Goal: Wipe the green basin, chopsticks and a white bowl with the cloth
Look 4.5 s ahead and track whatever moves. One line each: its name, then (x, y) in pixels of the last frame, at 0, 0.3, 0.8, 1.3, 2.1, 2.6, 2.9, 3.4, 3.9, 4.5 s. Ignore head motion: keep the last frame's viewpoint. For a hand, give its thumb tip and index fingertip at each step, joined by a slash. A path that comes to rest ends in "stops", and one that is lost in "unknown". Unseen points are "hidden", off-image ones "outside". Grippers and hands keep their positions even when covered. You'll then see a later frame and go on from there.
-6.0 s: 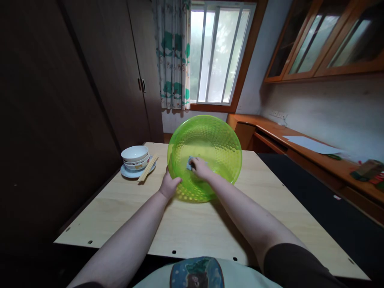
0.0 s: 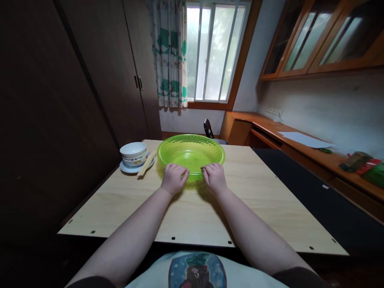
small light blue cloth: (202, 170) (201, 170) (205, 175) (208, 173) (203, 170) (212, 164) (210, 165) (214, 164) (206, 168) (208, 166)
left hand: (189, 171)/(187, 175) (188, 170)/(186, 174) (186, 170)/(185, 174) (183, 169)/(182, 174) (182, 168)/(181, 174) (181, 167)/(180, 174) (181, 167)/(179, 173) (178, 165)/(180, 165) (193, 174)/(192, 173) (191, 173)/(190, 173)
right hand: (203, 169)/(201, 170) (202, 170)/(201, 172) (208, 167)/(204, 168) (220, 162)/(219, 162) (202, 173)/(199, 166) (208, 169)/(203, 167) (208, 170)/(203, 169) (210, 168)/(205, 168) (206, 171)/(202, 169) (207, 170)/(203, 169)

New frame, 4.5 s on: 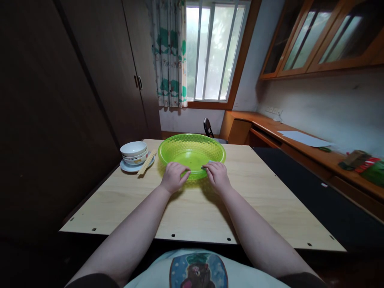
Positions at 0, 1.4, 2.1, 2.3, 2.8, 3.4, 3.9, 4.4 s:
small light blue cloth: (208, 165) (215, 162) (216, 161) (215, 161) (208, 165) (207, 166) (207, 166) (213, 163)
left hand: (191, 172)/(190, 171) (183, 167)/(181, 171) (179, 165)/(179, 170) (181, 166)/(182, 167) (188, 171)/(187, 174) (185, 168)/(184, 173) (184, 167)/(182, 172) (182, 167)/(181, 172)
right hand: (207, 169)/(202, 167) (214, 164)/(209, 164) (215, 163)/(210, 164) (210, 166)/(207, 166) (207, 169)/(202, 167) (205, 170)/(200, 169) (204, 171)/(200, 170) (211, 166)/(206, 167)

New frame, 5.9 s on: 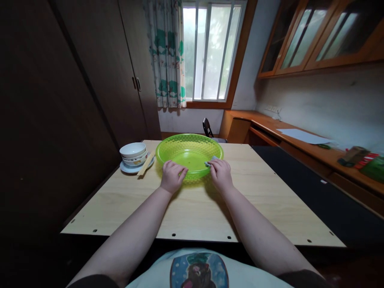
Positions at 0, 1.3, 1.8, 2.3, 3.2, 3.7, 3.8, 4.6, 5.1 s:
small light blue cloth: (212, 162) (212, 161) (207, 164) (205, 165) (203, 165) (211, 161) (210, 161) (204, 165) (209, 168)
left hand: (187, 169)/(187, 171) (185, 168)/(185, 171) (183, 167)/(184, 171) (183, 167)/(184, 171) (182, 165)/(183, 162) (191, 173)/(192, 169) (190, 172)/(191, 169) (188, 170)/(187, 170) (181, 166)/(182, 170)
right hand: (211, 165)/(206, 164) (213, 164)/(208, 163) (207, 168)/(202, 166) (205, 170)/(199, 168) (204, 171)/(198, 166) (209, 166)/(205, 163) (209, 166)/(204, 163) (205, 168)/(200, 165) (215, 162)/(212, 157)

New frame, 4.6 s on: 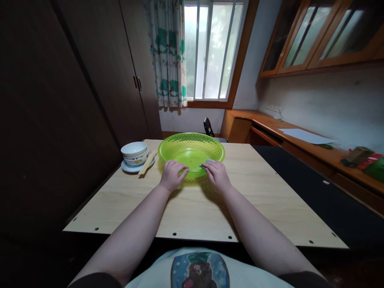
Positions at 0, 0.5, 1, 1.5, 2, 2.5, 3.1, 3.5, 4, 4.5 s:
small light blue cloth: (205, 165) (209, 168) (203, 168) (204, 166) (210, 163) (213, 161) (205, 166) (206, 174) (204, 168) (208, 166)
right hand: (206, 168)/(201, 165) (216, 161)/(213, 156) (201, 173)/(198, 166) (204, 170)/(200, 166) (209, 166)/(205, 165) (212, 164)/(207, 165) (205, 170)/(201, 168) (209, 166)/(206, 168) (204, 170)/(202, 169) (207, 168)/(204, 168)

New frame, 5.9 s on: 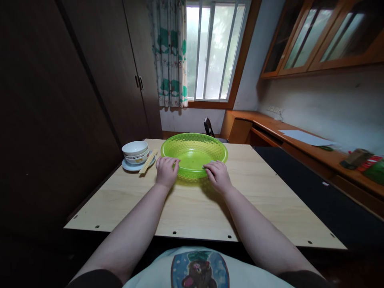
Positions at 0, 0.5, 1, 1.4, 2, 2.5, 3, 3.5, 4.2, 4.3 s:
small light blue cloth: (207, 166) (214, 161) (208, 166) (208, 165) (205, 166) (214, 161) (214, 161) (207, 166) (204, 167) (204, 166)
left hand: (178, 162)/(180, 162) (189, 169)/(190, 170) (184, 166)/(184, 170) (183, 165)/(183, 170) (195, 172)/(197, 169) (189, 169)/(191, 170) (186, 167)/(188, 170) (183, 165)/(184, 168) (193, 172)/(194, 170) (193, 172)/(193, 171)

